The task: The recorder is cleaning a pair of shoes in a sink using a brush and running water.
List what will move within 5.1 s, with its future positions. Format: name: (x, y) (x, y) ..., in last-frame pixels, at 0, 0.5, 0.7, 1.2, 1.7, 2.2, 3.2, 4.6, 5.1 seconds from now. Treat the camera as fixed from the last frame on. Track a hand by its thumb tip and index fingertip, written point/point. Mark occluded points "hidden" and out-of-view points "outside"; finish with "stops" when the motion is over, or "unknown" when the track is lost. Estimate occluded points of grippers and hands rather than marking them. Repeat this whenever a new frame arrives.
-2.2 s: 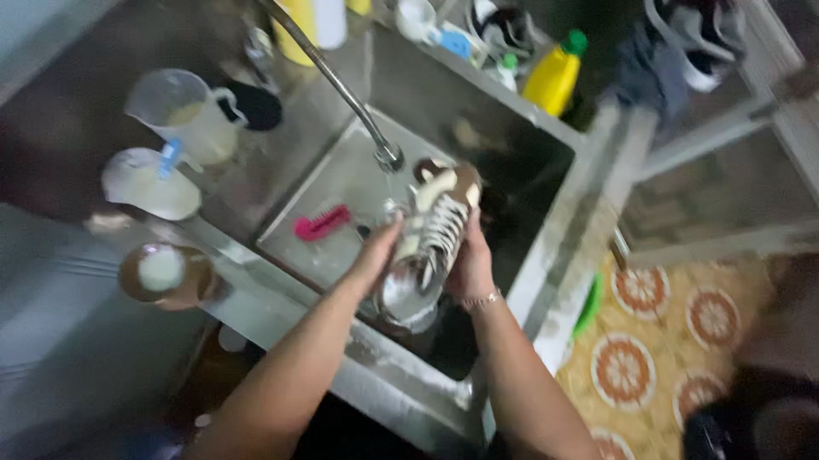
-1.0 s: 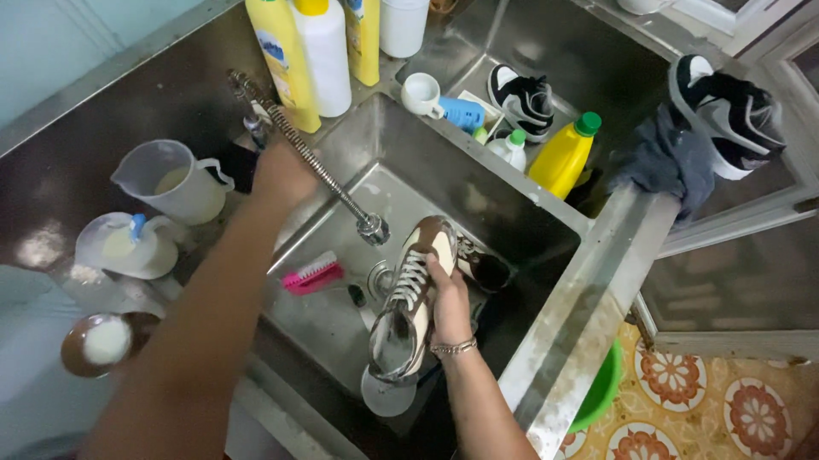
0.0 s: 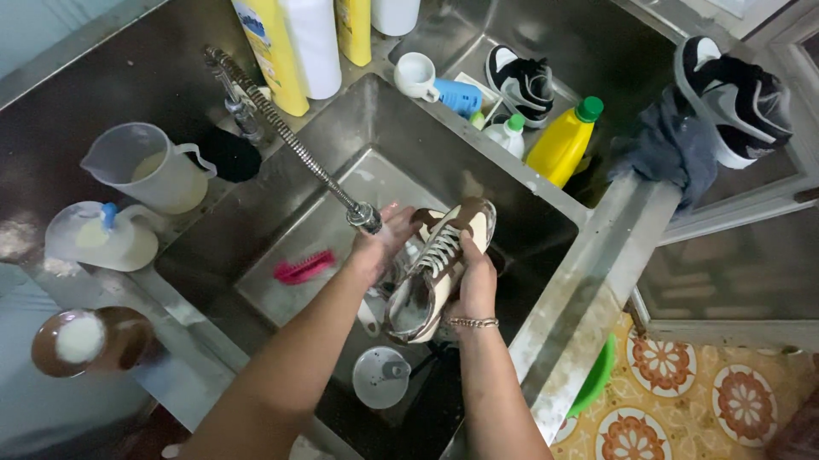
brown and cream sneaker: (439, 268) (423, 284) (420, 295) (424, 303) (430, 285) (430, 280) (440, 263) (452, 245) (459, 240)
flexible metal faucet with spray head: (297, 146) (302, 143) (311, 140) (319, 133) (330, 142) (332, 147) (331, 151) stops
left hand: (389, 213)/(398, 203) (338, 202)/(366, 210) (360, 205)/(392, 199) (379, 201)/(407, 197) (379, 206)/(414, 198) (381, 207)/(415, 200) (378, 210)/(388, 240) (376, 210)/(412, 209) (376, 211)/(413, 212)
right hand: (466, 233)/(451, 231) (439, 242)/(441, 234) (421, 255)/(414, 248) (418, 264)/(415, 250) (449, 239)/(419, 249) (458, 234)/(437, 237) (473, 227)/(455, 227) (490, 219)/(473, 215) (501, 216)/(485, 210)

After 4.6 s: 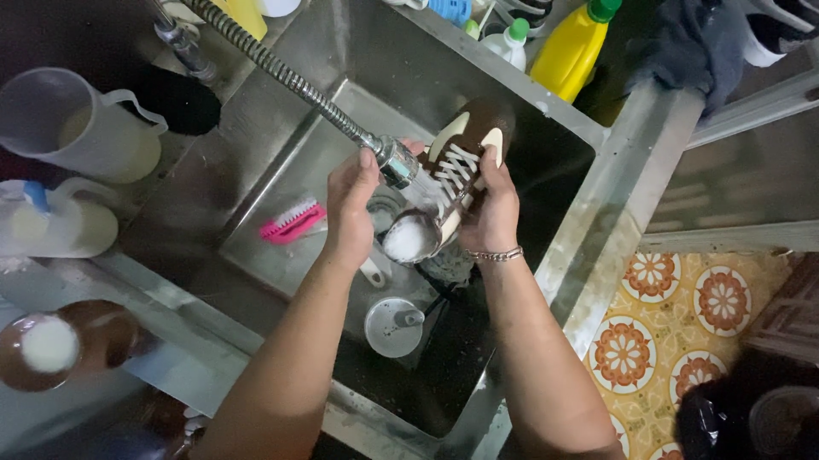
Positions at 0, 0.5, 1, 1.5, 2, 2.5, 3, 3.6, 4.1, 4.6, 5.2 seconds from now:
brown and cream sneaker: (450, 183) (458, 176) (481, 163) (495, 163) (476, 163) (458, 201) (483, 170) (455, 191) (444, 197) (437, 203) (429, 209)
left hand: (365, 149)/(407, 144) (367, 151)/(408, 148) (370, 154)/(407, 151) (369, 150)/(400, 146) (371, 144)/(395, 137) (370, 146)/(397, 133) (374, 155)/(401, 129) stops
right hand: (494, 149)/(472, 146) (505, 146)/(485, 140) (537, 148)/(514, 138) (560, 149)/(532, 138) (492, 177)/(514, 148) (480, 209)/(480, 194) (537, 152)/(522, 140) (508, 164)/(473, 160) (484, 146)/(443, 157) (461, 160)/(439, 165) (449, 171)/(437, 171)

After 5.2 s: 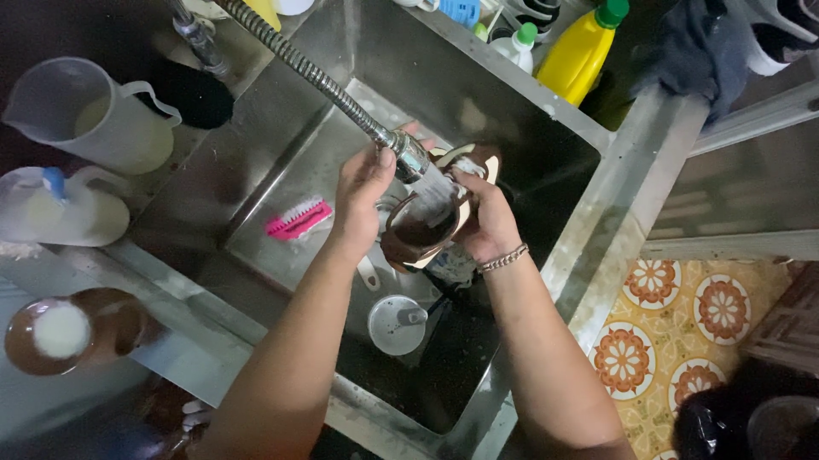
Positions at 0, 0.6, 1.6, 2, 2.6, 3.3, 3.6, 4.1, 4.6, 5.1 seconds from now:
brown and cream sneaker: (438, 208) (433, 213) (441, 196) (448, 188) (465, 180) (468, 177) (457, 180) (429, 213) (428, 214) (433, 210)
flexible metal faucet with spray head: (315, 77) (325, 67) (325, 70) (325, 72) (325, 75) (329, 73) stops
left hand: (388, 149)/(414, 125) (399, 148)/(411, 137) (395, 142)/(402, 137) (395, 144)/(400, 141) (394, 145)/(399, 147) (400, 147)/(405, 139) (404, 147)/(412, 139) (406, 146)/(413, 130) (403, 143)/(409, 126) (402, 146)/(411, 135)
right hand: (459, 171)/(446, 171) (481, 155)/(443, 166) (483, 157)/(452, 160) (493, 156)/(473, 156) (516, 149)/(491, 144) (519, 148)/(493, 145) (507, 151)/(489, 146) (470, 155)/(429, 162) (427, 190)/(432, 165) (432, 191)/(436, 177)

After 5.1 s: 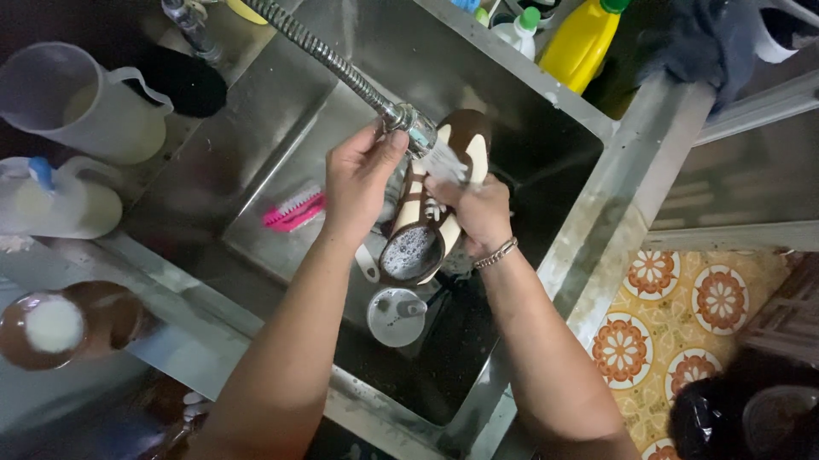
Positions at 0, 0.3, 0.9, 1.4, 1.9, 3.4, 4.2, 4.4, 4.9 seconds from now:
brown and cream sneaker: (433, 202) (435, 199) (458, 176) (480, 158) (498, 152) (532, 148) (489, 167) (481, 171) (465, 181)
right hand: (431, 183)/(435, 168) (432, 184)/(439, 166) (465, 163)/(472, 160) (474, 148)/(489, 144) (487, 143)/(502, 146) (529, 136)/(553, 133) (509, 148)/(516, 140) (503, 149)/(496, 146) (493, 150)/(477, 153)

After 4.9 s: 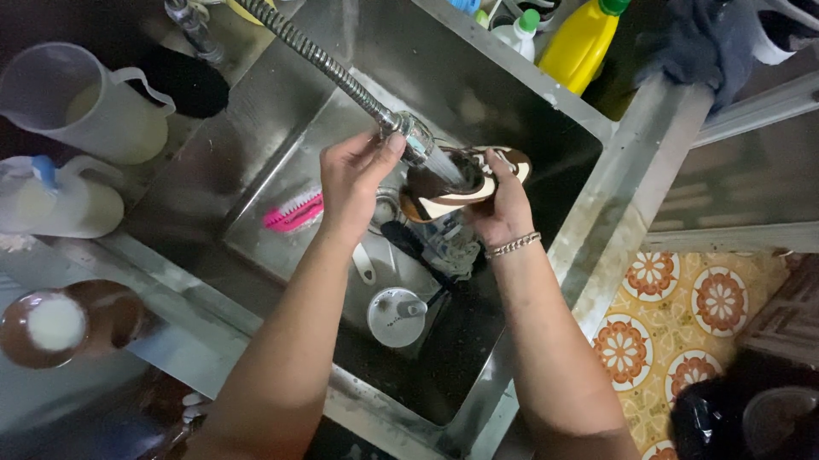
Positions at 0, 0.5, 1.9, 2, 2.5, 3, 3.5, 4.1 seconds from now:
brown and cream sneaker: (463, 183) (459, 182) (457, 187) (457, 188) (455, 191) (457, 191) (448, 193) (446, 186)
left hand: (398, 138)/(406, 139) (397, 139)/(406, 137) (394, 139)/(408, 126) (394, 138)/(407, 128) (395, 136)/(409, 140) (394, 137)/(408, 133) (396, 132)/(408, 114) (399, 131)/(410, 111)
right hand: (491, 151)/(475, 154) (483, 152)/(466, 152) (483, 152)/(460, 155) (483, 154)/(461, 157) (478, 156)/(457, 157) (481, 147)/(467, 145) (487, 145)/(454, 151) (481, 145)/(465, 142)

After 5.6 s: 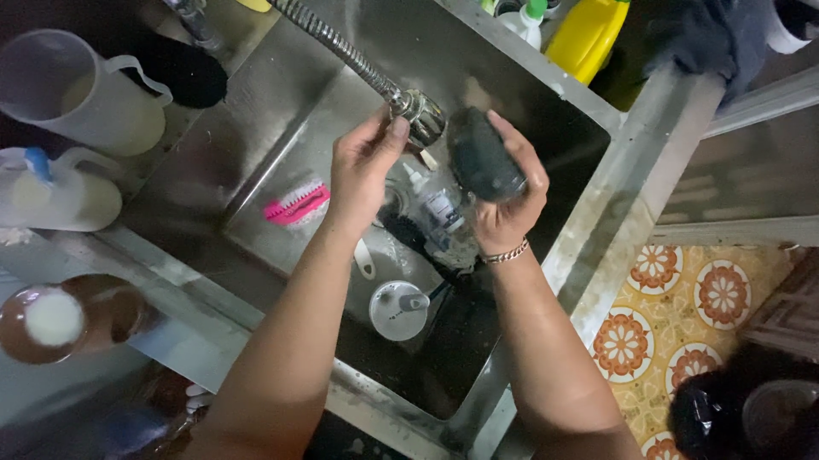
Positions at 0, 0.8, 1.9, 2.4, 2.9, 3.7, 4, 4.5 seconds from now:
brown and cream sneaker: (484, 156) (493, 166) (484, 169) (503, 152) (473, 162) (466, 189) (381, 205) (383, 190)
flexible metal faucet with spray head: (343, 49) (328, 36) (316, 25) (319, 26) (307, 37) stops
black long-handled brush: (417, 245) (417, 245) (417, 245) (417, 245) (417, 245) (417, 245) (429, 264) (443, 302)
left hand: (402, 122)/(412, 103) (403, 125)/(412, 105) (406, 124)/(417, 115) (408, 119)/(416, 101) (419, 161)/(421, 163) (404, 179)/(459, 198) (309, 217)/(392, 241) (317, 215)/(397, 219)
right hand: (473, 194)/(517, 153) (548, 142)/(514, 137) (530, 139)/(493, 138) (552, 131)/(540, 122) (471, 175)/(495, 149) (536, 201)/(530, 174) (412, 293)/(411, 270) (445, 316)/(446, 297)

